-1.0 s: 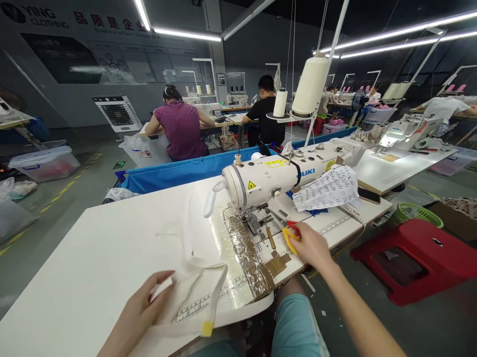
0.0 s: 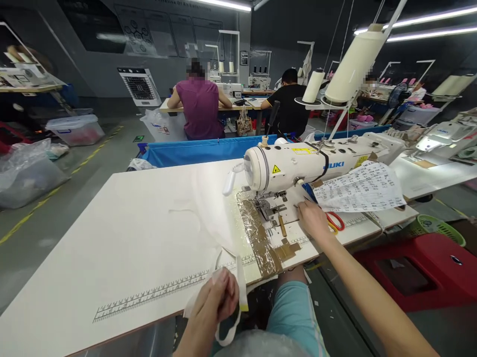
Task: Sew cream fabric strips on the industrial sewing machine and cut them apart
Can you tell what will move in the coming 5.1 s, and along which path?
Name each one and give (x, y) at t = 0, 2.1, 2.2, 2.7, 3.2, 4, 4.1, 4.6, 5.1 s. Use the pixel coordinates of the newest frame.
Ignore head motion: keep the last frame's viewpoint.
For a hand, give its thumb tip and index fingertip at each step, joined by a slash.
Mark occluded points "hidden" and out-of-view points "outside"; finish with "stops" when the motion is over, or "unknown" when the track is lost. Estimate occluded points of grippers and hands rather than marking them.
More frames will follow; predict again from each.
long cream elastic strip: (227, 332) (341, 349) (343, 350) outside (347, 320) (280, 244) (280, 243) (285, 243) (285, 242)
wooden-handled awl: (282, 226) (303, 279) (302, 280) (293, 292) (293, 276) (293, 245) (293, 244) (300, 240) (302, 239)
right hand: (302, 208)/(300, 209) (290, 277)/(288, 274) (291, 277)/(287, 274) (290, 286)/(284, 283) (310, 297)/(300, 286) (278, 246)/(281, 243) (278, 244)/(281, 242) (290, 234)/(287, 231) (293, 235)/(290, 232)

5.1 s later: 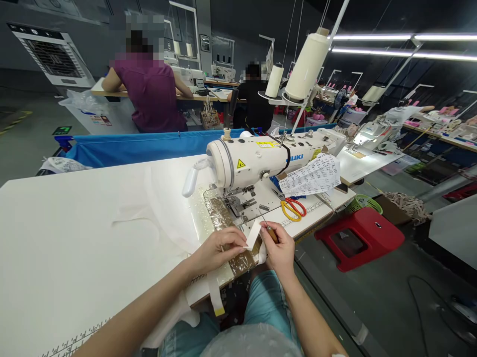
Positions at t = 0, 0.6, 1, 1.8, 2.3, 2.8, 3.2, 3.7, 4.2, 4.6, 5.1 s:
long cream elastic strip: (255, 237) (249, 249) (248, 250) (254, 262) (255, 253) (253, 247) (254, 247) (255, 248) (256, 250) (254, 246) (248, 242)
wooden-handled awl: (271, 231) (257, 233) (257, 236) (259, 238) (249, 227) (245, 218) (243, 219) (242, 218) (241, 218) (260, 231) (248, 227)
left hand: (248, 247)/(248, 252) (246, 234)/(243, 239) (246, 233)/(238, 240) (246, 234)/(241, 246) (230, 241)/(236, 239) (234, 238)/(237, 229) (235, 238)/(237, 228) (237, 237)/(236, 225) stops
right hand: (262, 228)/(260, 225) (248, 231)/(250, 240) (246, 237)/(248, 236) (257, 240)/(256, 244) (250, 231)/(253, 235) (245, 221)/(248, 226) (244, 221)/(247, 225) (244, 220)/(244, 225) (242, 218)/(241, 221) (260, 230)/(258, 231) (250, 229)/(247, 228)

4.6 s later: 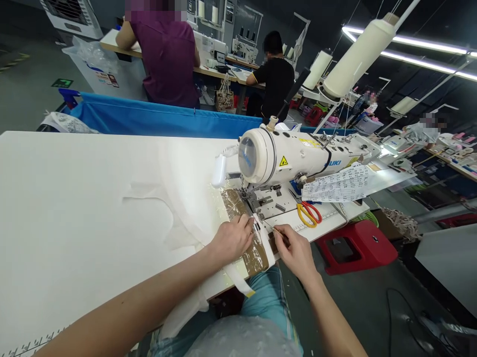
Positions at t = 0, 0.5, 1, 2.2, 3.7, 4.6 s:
sheer cream fabric piece: (183, 233) (183, 233) (183, 233) (183, 233) (195, 241) (201, 244)
wooden-handled awl: (279, 233) (265, 226) (264, 225) (280, 202) (293, 197) (293, 197)
left hand: (252, 234)/(251, 221) (251, 234)/(252, 219) (251, 234)/(251, 219) (250, 234)/(249, 219) (205, 241)/(193, 247) (209, 238)/(191, 250)
right hand: (277, 232)/(273, 231) (266, 228)/(261, 226) (264, 226)/(259, 224) (280, 203)/(276, 195) (229, 228)/(229, 225) (222, 228)/(226, 237)

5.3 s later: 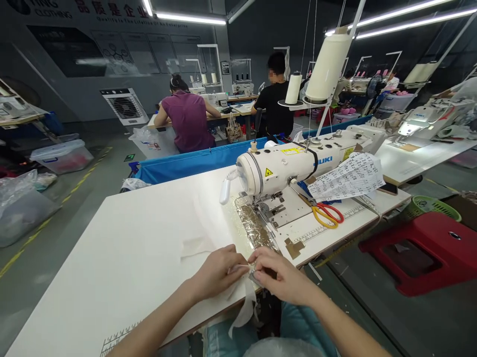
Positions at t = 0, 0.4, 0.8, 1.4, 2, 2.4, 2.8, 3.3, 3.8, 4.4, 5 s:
sheer cream fabric piece: (235, 279) (242, 293) (250, 282) (242, 274) (241, 277) (242, 279) (243, 280) (243, 279) (246, 280) (247, 281) (243, 277)
small grey metal bar: (252, 268) (278, 302) (356, 325) (245, 246) (232, 237) (236, 245) (238, 245) (242, 254) (243, 250) (255, 265) (242, 246)
left hand: (246, 265)/(244, 271) (257, 279)/(262, 266) (220, 252)/(222, 233) (228, 262)/(232, 245) (227, 265)/(231, 246) (228, 265)/(233, 248) (230, 273)/(235, 252) (230, 272)/(235, 253) (234, 275)/(241, 259) (234, 273)/(241, 260) (231, 268)/(239, 255)
right hand: (256, 272)/(261, 279) (280, 297)/(287, 312) (352, 316)/(372, 342) (248, 249)/(246, 249) (234, 241)/(231, 240) (239, 248)/(237, 251) (241, 247)/(239, 249) (245, 256)/(243, 259) (246, 252)/(242, 252) (258, 267)/(257, 273) (247, 249)/(244, 249)

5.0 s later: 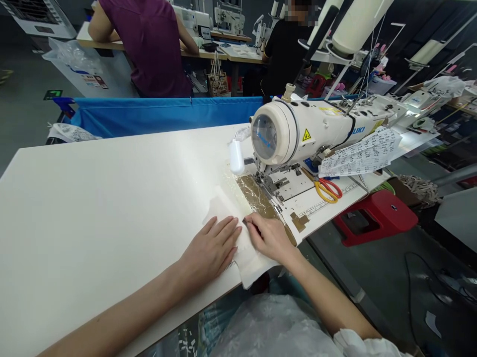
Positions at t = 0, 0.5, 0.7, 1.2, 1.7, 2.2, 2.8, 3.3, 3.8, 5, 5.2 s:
sheer cream fabric piece: (244, 250) (246, 249) (244, 246) (235, 235) (239, 235) (232, 223) (231, 222) (232, 220) (234, 219) (226, 212) (226, 211)
small grey metal bar: (245, 221) (256, 234) (258, 233) (244, 221) (258, 232) (254, 228) (257, 225) (254, 230) (261, 234) (260, 234) (257, 230)
left hand: (237, 246)/(242, 230) (238, 244)/(243, 229) (236, 241)/(242, 227) (235, 242)/(242, 228) (236, 241)/(242, 228) (241, 251)/(249, 235) (241, 249)/(249, 236) (241, 251)/(250, 236) (234, 243)/(245, 230) (240, 246)/(248, 231) (242, 250)/(250, 235)
right hand: (251, 224)/(246, 223) (260, 235)/(259, 240) (263, 235)/(261, 239) (249, 224)/(245, 223) (261, 234)/(262, 240) (259, 230)/(255, 231) (262, 226)/(260, 231) (259, 232)/(253, 232) (266, 236)/(263, 239) (267, 238)/(262, 240) (259, 233)/(255, 234)

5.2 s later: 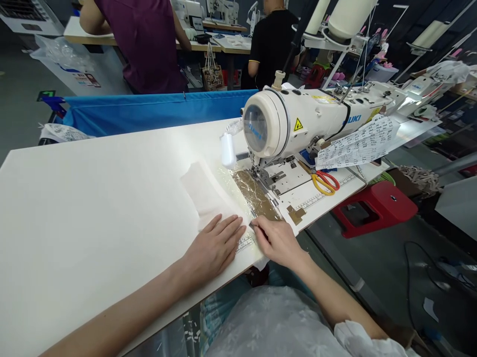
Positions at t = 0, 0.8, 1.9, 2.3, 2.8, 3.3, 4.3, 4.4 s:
sheer cream fabric piece: (221, 206) (221, 206) (219, 204) (216, 199) (215, 200) (217, 199) (214, 192) (213, 191)
small grey metal bar: (253, 224) (260, 232) (260, 233) (250, 222) (245, 221) (256, 227) (253, 223) (252, 221)
right hand: (255, 226)/(251, 228) (264, 234)/(263, 239) (265, 236)/(261, 239) (253, 225)/(249, 225) (249, 225)/(246, 226) (261, 228)/(257, 230) (256, 226)/(252, 228) (257, 224)/(253, 226)

